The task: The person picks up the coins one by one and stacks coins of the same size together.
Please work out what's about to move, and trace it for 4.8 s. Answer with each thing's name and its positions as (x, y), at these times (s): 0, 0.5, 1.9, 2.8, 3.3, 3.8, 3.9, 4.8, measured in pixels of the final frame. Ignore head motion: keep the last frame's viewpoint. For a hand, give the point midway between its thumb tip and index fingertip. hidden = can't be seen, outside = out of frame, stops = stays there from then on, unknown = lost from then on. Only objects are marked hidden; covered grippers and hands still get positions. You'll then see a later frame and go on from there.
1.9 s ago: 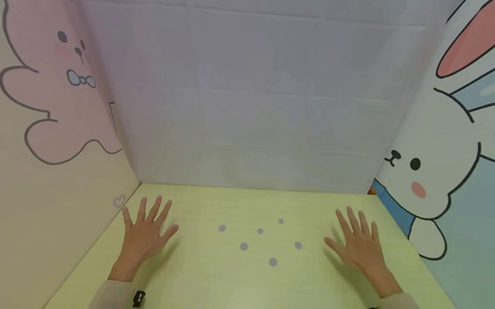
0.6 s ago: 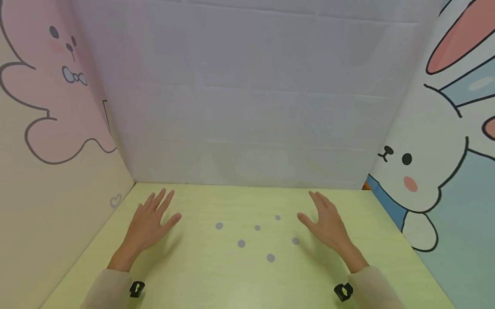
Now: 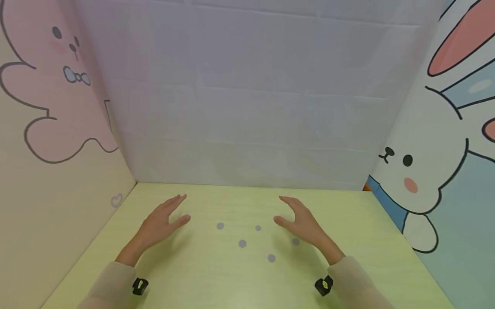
larger silver coin: (220, 226) (220, 226) (220, 226) (220, 226) (220, 224) (219, 227) (219, 229) (215, 236)
left hand: (185, 206) (194, 210) (212, 221) (215, 224) (215, 226) (215, 228) (215, 229) (211, 235)
right hand: (276, 207) (256, 209) (228, 222) (225, 225) (223, 225) (221, 228) (220, 229) (216, 236)

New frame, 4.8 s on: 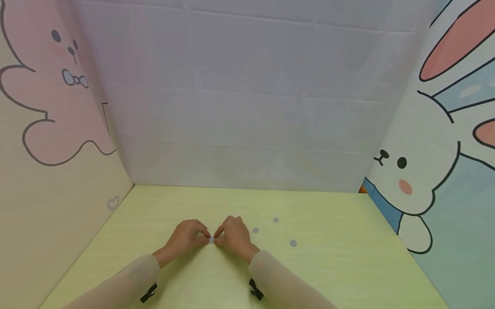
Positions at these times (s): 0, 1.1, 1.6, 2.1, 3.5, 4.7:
larger silver coin: (212, 240) (204, 251) (201, 253) stops
left hand: (208, 240) (201, 250) (199, 253) (197, 256) stops
right hand: (213, 240) (205, 250) (203, 253) (203, 254) (240, 249) (238, 248)

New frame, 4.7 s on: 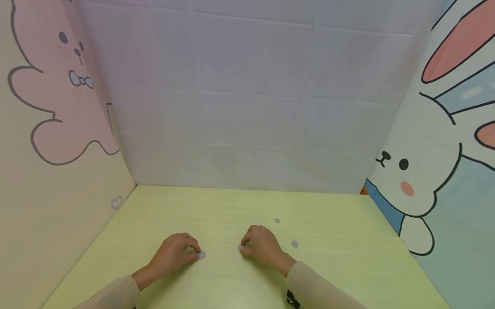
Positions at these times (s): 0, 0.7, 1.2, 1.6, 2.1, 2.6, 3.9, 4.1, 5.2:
larger silver coin: (241, 247) (236, 248) (222, 251) (212, 253) (205, 254) (202, 252) stops
right hand: (239, 248) (235, 248) (222, 251) (212, 253) (206, 254) stops

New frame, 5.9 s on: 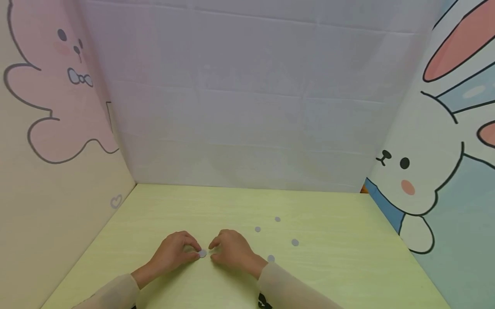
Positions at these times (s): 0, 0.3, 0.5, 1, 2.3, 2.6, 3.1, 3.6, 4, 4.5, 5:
small silver coin: (258, 229) (258, 229) (258, 229) (258, 229) (256, 231) (254, 234) (250, 239) (245, 244) (240, 247) (238, 253) (238, 252)
right hand: (210, 253) (224, 242) (239, 233) (256, 227) (255, 232) (253, 235) (249, 241) (243, 245) (239, 248) (236, 253) (236, 253)

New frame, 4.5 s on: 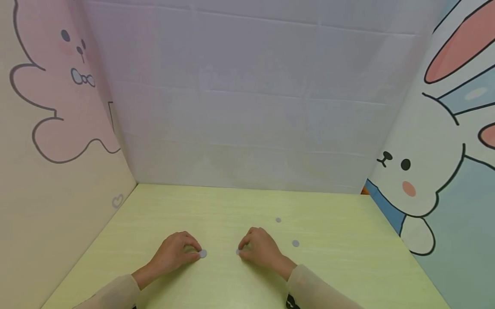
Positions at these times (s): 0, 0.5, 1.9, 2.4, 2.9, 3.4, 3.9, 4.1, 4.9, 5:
left hand: (199, 255) (200, 254) (220, 249) (233, 253) (236, 253) stops
right hand: (237, 253) (237, 253) (238, 253) (239, 253) (239, 253) (239, 253) (239, 253) (239, 253) (276, 221) (279, 219)

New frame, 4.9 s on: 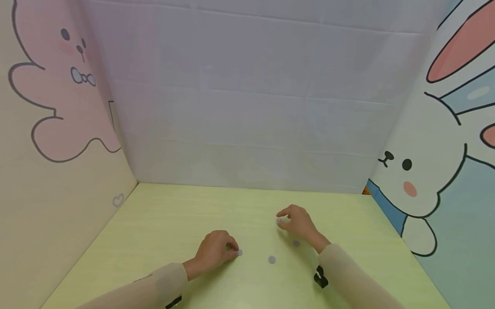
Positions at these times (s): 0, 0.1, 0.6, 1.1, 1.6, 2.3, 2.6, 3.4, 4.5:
small silver coin: (278, 221) (278, 221) (278, 221) (279, 220) (279, 220) (278, 221) (276, 224) (263, 238) (244, 250)
right hand: (276, 221) (279, 220) (280, 220) (278, 221) (278, 221) (278, 222) (276, 225) (262, 239) (244, 250)

